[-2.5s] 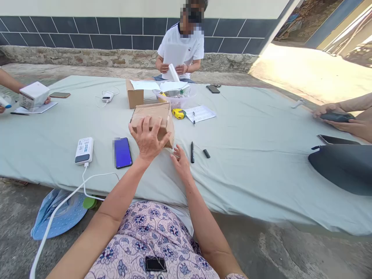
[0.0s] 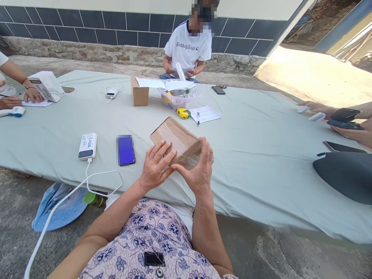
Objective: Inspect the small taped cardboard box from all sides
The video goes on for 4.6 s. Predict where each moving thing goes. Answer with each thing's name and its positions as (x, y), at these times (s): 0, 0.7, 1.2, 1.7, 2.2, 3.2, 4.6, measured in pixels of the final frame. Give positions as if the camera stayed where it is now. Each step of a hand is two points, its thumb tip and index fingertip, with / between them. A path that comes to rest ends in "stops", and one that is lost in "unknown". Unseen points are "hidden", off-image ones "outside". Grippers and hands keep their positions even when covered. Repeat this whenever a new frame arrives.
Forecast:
small taped cardboard box: (177, 143) (178, 145) (174, 146) (173, 145) (171, 145) (176, 143) (187, 153)
left hand: (175, 166)/(177, 153) (169, 160)/(168, 150) (162, 154)/(151, 151) (161, 152)/(148, 148) (153, 149)/(147, 146) (148, 145)/(150, 142) (170, 181)/(173, 159)
right hand: (172, 161)/(200, 137) (199, 153)/(195, 152) (171, 153)/(173, 150) (168, 155)/(164, 151) (182, 156)/(193, 147) (195, 158)/(200, 151) (209, 160)/(219, 152)

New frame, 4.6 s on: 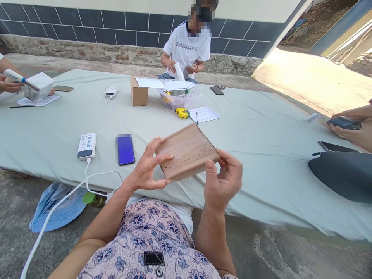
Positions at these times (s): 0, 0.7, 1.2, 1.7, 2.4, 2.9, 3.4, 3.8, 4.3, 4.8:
small taped cardboard box: (186, 153) (174, 156) (168, 165) (165, 168) (169, 163) (172, 160) (167, 165) (169, 171) (168, 166) (165, 155)
left hand: (169, 181)/(173, 159) (174, 180)/(162, 143) (169, 167)/(153, 142) (149, 149)/(151, 147) (172, 179)/(170, 151) (175, 179)/(173, 157) (156, 165)/(154, 150) (145, 152)/(146, 144) (139, 145)/(141, 141) (131, 141)/(135, 141)
right hand: (208, 160)/(217, 152) (185, 172)/(184, 168) (175, 179)/(173, 177) (175, 180)/(173, 180) (175, 178)/(175, 176) (176, 171)/(179, 166) (198, 159)/(196, 157) (208, 158)/(199, 154) (204, 160)/(198, 148) (203, 162)/(194, 152)

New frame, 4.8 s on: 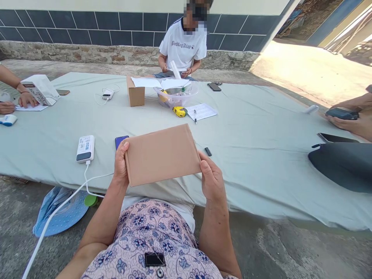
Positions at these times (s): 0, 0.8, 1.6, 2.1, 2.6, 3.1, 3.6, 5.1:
small taped cardboard box: (163, 155) (173, 152) (193, 156) (186, 147) (188, 147) (185, 145) (183, 146) (177, 148)
left hand: (128, 142)/(132, 142) (135, 149)/(136, 143) (162, 176)/(160, 144) (169, 171)/(155, 138) (166, 168)/(170, 162) (165, 163)/(156, 141) (153, 155)/(150, 143) (156, 152)/(156, 150)
right hand: (200, 160)/(192, 150) (220, 158)/(210, 145) (253, 167)/(237, 147) (227, 157)/(229, 145) (230, 158)/(219, 147) (221, 159)/(217, 146) (221, 164)/(222, 153) (191, 169)/(189, 165)

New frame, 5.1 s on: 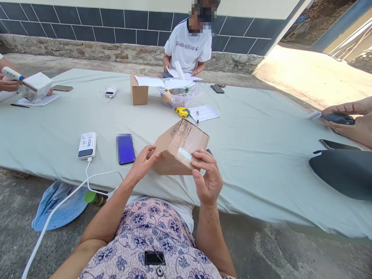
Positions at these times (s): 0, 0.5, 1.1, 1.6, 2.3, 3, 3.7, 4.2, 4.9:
small taped cardboard box: (180, 148) (183, 147) (183, 146) (183, 146) (177, 146) (177, 145) (188, 153) (191, 155) (184, 152)
left hand: (159, 152)/(158, 149) (160, 154)/(157, 148) (160, 157)/(155, 156) (166, 164)/(161, 149) (153, 147)/(157, 141) (181, 173)/(161, 139) (179, 183)/(174, 147) (179, 189)/(157, 135) (169, 177)/(153, 132)
right hand: (193, 169)/(192, 165) (203, 166)/(202, 163) (213, 162)/(207, 158) (204, 163)/(209, 158) (184, 173)/(182, 166) (180, 173)/(181, 161) (190, 172)/(222, 147) (220, 164)/(224, 156) (209, 165)/(215, 159)

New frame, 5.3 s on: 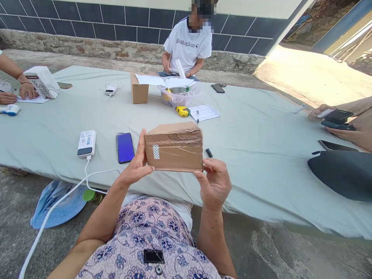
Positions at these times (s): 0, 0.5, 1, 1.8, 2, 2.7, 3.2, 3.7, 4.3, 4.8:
left hand: (160, 166)/(142, 129) (153, 155)/(147, 130) (163, 164)/(161, 135) (162, 158)/(156, 132) (162, 160)/(159, 133) (165, 165)/(171, 142) (161, 160)/(163, 135) (160, 157)/(159, 134) (155, 153)/(149, 131) (155, 153)/(148, 133)
right hand: (195, 169)/(203, 163) (196, 171)/(202, 157) (196, 159)/(208, 153) (192, 157)/(201, 147) (192, 158)/(200, 150) (192, 157)/(200, 155) (195, 157)/(198, 151) (197, 156)/(197, 148) (188, 158)/(186, 156) (203, 155)/(207, 158)

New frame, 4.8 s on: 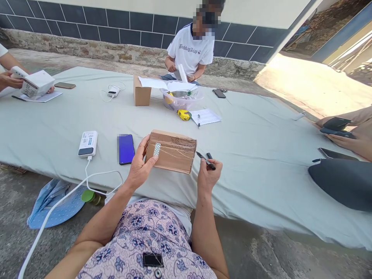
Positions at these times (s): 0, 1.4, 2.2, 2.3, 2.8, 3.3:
small taped cardboard box: (171, 152) (175, 153) (171, 151) (172, 151) (172, 150) (171, 140)
black marker pen: (206, 160) (210, 163) (199, 157) (197, 156) hidden hidden
right hand: (204, 158)/(208, 161) (205, 166)/(205, 159) (194, 162)/(195, 157) (193, 164)/(194, 159) (194, 159)/(190, 151) (180, 155)/(184, 147)

